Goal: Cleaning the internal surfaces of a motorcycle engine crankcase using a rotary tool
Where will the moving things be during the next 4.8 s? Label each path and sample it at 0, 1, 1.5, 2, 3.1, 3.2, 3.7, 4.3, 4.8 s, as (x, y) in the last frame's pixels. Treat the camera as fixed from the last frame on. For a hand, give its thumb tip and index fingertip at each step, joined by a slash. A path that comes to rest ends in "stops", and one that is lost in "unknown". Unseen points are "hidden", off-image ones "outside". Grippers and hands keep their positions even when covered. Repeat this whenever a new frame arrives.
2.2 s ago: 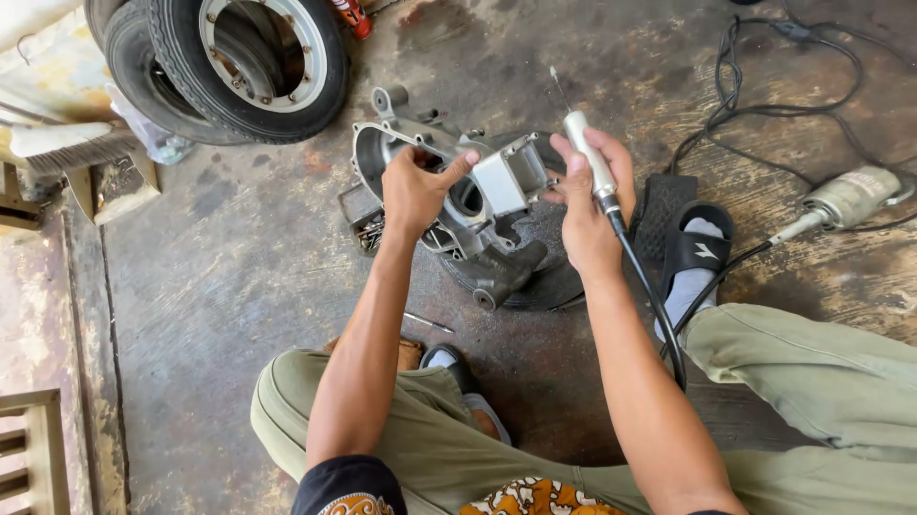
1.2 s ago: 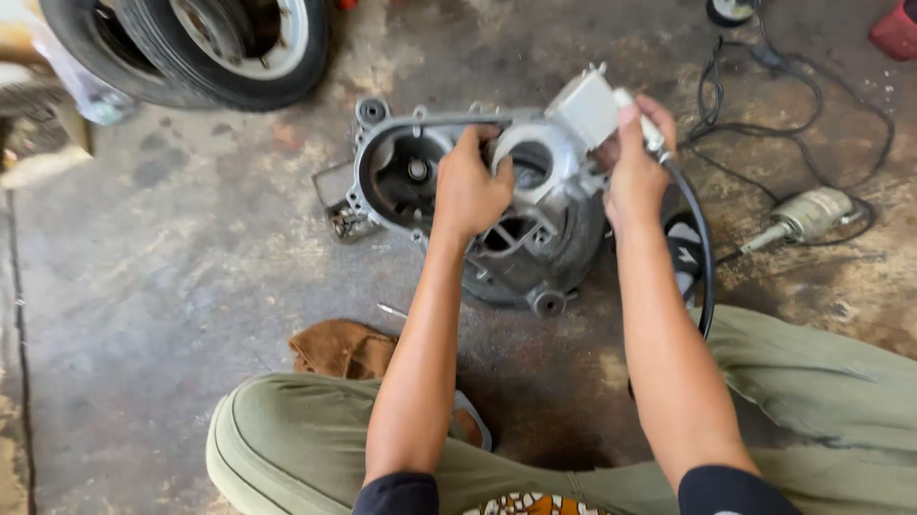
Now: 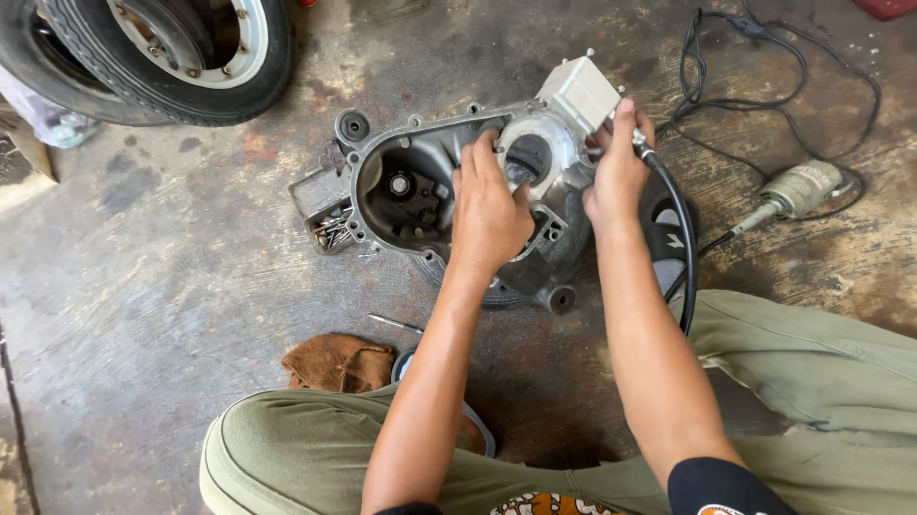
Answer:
aluminium engine crankcase: (461, 193) (496, 204) (476, 209) (476, 203) (441, 203) (441, 206) (445, 203) (456, 201) (472, 177)
silver rotary tool handpiece with flexible shaft: (635, 136) (622, 128) (627, 120) (638, 132) (616, 161) (619, 168) (640, 189) (644, 215) (667, 205)
left hand: (525, 192)/(494, 134) (465, 186)/(396, 129) (364, 290)/(403, 232) (508, 269)/(480, 262) (512, 267)/(440, 246) (511, 266)/(433, 248) (511, 260)/(445, 246) (511, 254)/(451, 240) (527, 237)/(460, 223)
right hand: (631, 101)/(628, 102) (601, 103)/(600, 93) (611, 102)/(603, 89) (624, 114)/(618, 99) (623, 157)/(628, 133) (624, 162)/(618, 144) (651, 188)/(642, 188) (666, 204)/(644, 217) (678, 203)/(666, 209)

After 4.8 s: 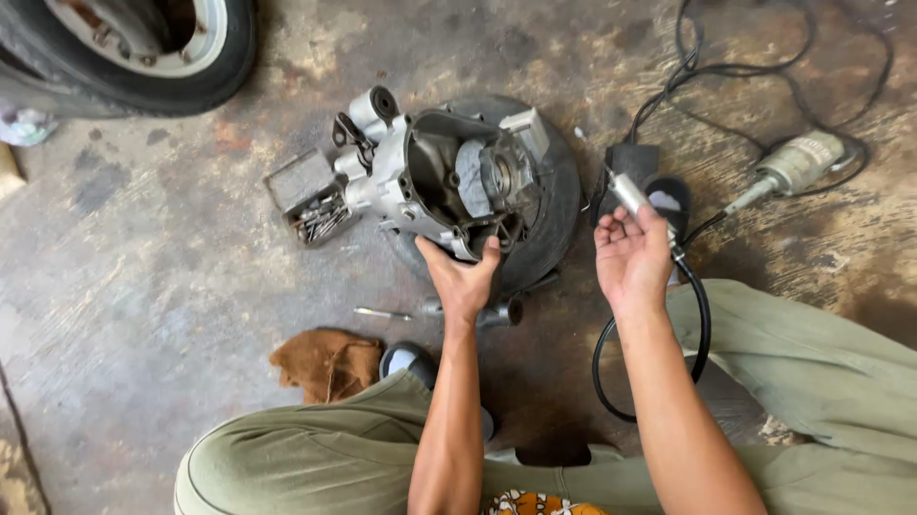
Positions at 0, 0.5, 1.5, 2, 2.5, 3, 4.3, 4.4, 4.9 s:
aluminium engine crankcase: (437, 179) (456, 149) (457, 126) (462, 122) (454, 131) stops
silver rotary tool handpiece with flexible shaft: (639, 206) (655, 203) (598, 214) (581, 207) (566, 203) (554, 205) stops
left hand: (497, 242)/(427, 227) (513, 222)/(442, 195) (512, 185)/(446, 174) (525, 189)/(454, 175) (521, 199)/(442, 179) (518, 204)/(439, 182) (523, 202)/(449, 186) (522, 202)/(448, 187) (527, 199)/(456, 183)
right hand: (650, 204)/(639, 210) (665, 200)/(657, 208) (586, 214)/(599, 189) (572, 204)/(582, 184) (554, 198)/(563, 177) (542, 202)/(547, 179) stops

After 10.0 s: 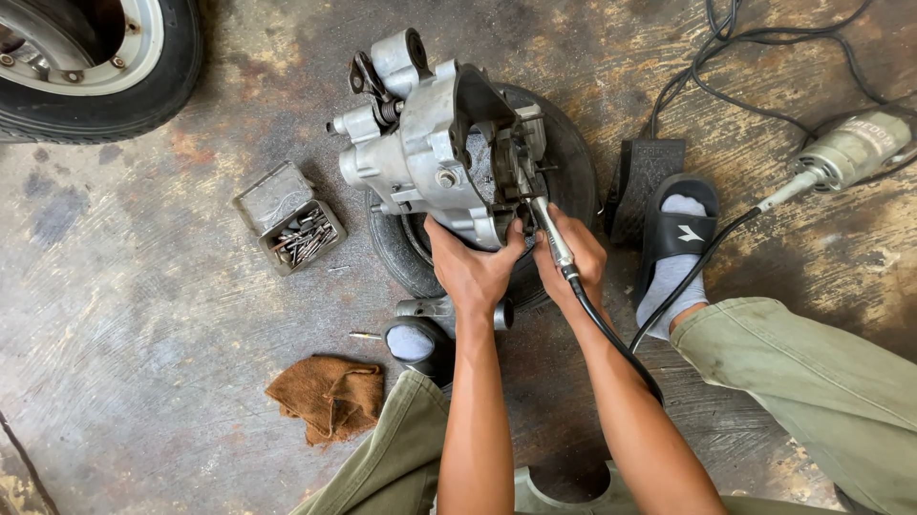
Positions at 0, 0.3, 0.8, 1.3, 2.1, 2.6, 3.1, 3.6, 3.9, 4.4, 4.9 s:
silver rotary tool handpiece with flexible shaft: (555, 236) (555, 235) (554, 236) (578, 243) (568, 229) (568, 224) (566, 226) (552, 242) (555, 244) (564, 240) (564, 240)
right hand: (542, 232)/(547, 204) (541, 232)/(547, 205) (541, 232)/(548, 205) (562, 238)/(569, 214) (553, 225)/(556, 200) (552, 220)/(556, 197) (548, 223)/(550, 196) (539, 237)/(545, 215) (539, 242)/(550, 216) (548, 233)/(555, 210) (550, 235)/(558, 208)

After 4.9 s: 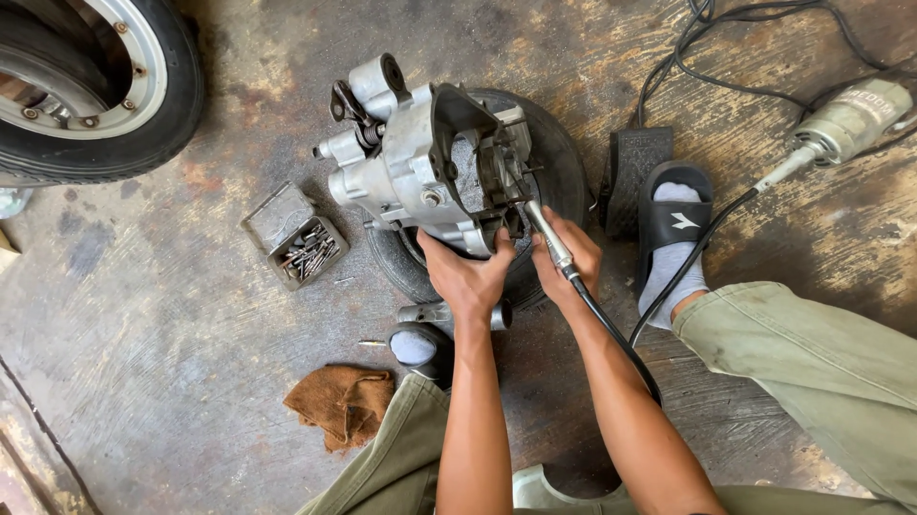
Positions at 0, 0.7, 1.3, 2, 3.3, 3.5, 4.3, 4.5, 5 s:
aluminium engine crankcase: (431, 162) (432, 162) (432, 163) (435, 161) (441, 155) (443, 157) (414, 323) (400, 360) (394, 378)
silver rotary tool handpiece with flexible shaft: (552, 239) (550, 239) (552, 242) (570, 245) (561, 217) (561, 218) (640, 222) (637, 253) (624, 292)
left hand: (506, 238)/(419, 217) (505, 236)/(414, 214) (506, 233)/(420, 212) (501, 235)/(421, 211) (508, 226)/(428, 207) (508, 228)/(429, 212) (452, 387)/(432, 359) (466, 415)/(452, 385) (463, 432)/(448, 388)
right hand: (538, 234)/(541, 207) (537, 235)/(542, 211) (537, 239)/(543, 212) (554, 237)/(566, 211) (547, 219)/(550, 191) (546, 219)/(549, 191) (631, 213)/(641, 183) (631, 252)/(641, 215) (604, 308)/(625, 245)

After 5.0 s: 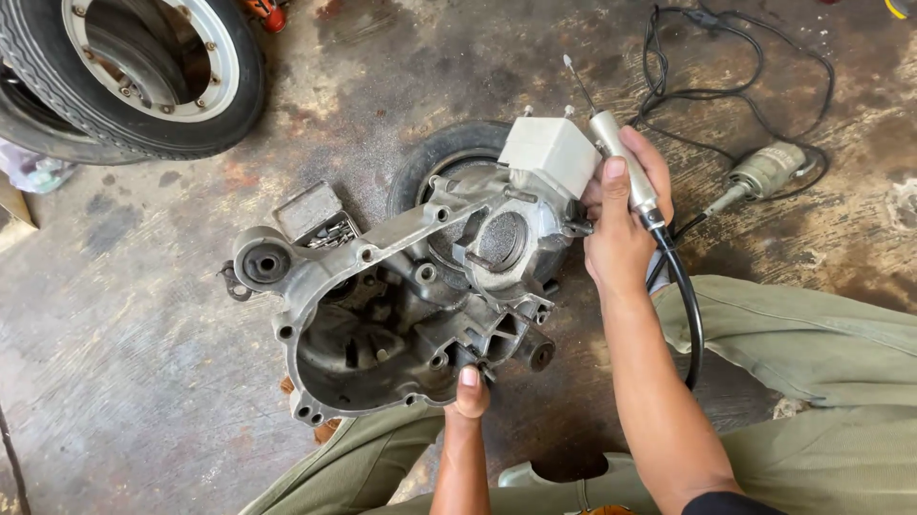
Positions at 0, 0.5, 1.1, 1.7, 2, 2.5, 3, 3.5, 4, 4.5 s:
aluminium engine crankcase: (423, 286) (431, 275) (423, 239) (412, 255) (426, 246) (428, 238) (429, 241) (423, 246) (431, 247) (443, 257)
silver rotary tool handpiece with flexible shaft: (626, 166) (620, 158) (630, 193) (617, 281) (607, 285) (598, 273) (584, 266) (603, 232) (540, 238) (540, 239)
left hand: (465, 376)/(454, 333) (488, 360)/(468, 333) (461, 307)/(435, 292) (445, 318)/(411, 296) (458, 304)/(454, 305) (474, 298)/(417, 287) (480, 299)/(425, 281) (482, 296)/(452, 282) (499, 299)/(441, 282) (382, 305)/(425, 282)
right hand: (614, 169)/(625, 138) (610, 156)/(620, 130) (656, 187)/(640, 185) (639, 267)/(629, 278) (637, 275)/(634, 285) (623, 262)/(624, 259) (582, 281)/(599, 274) (580, 242)/(580, 240) (518, 235)/(524, 245) (508, 245)/(521, 254)

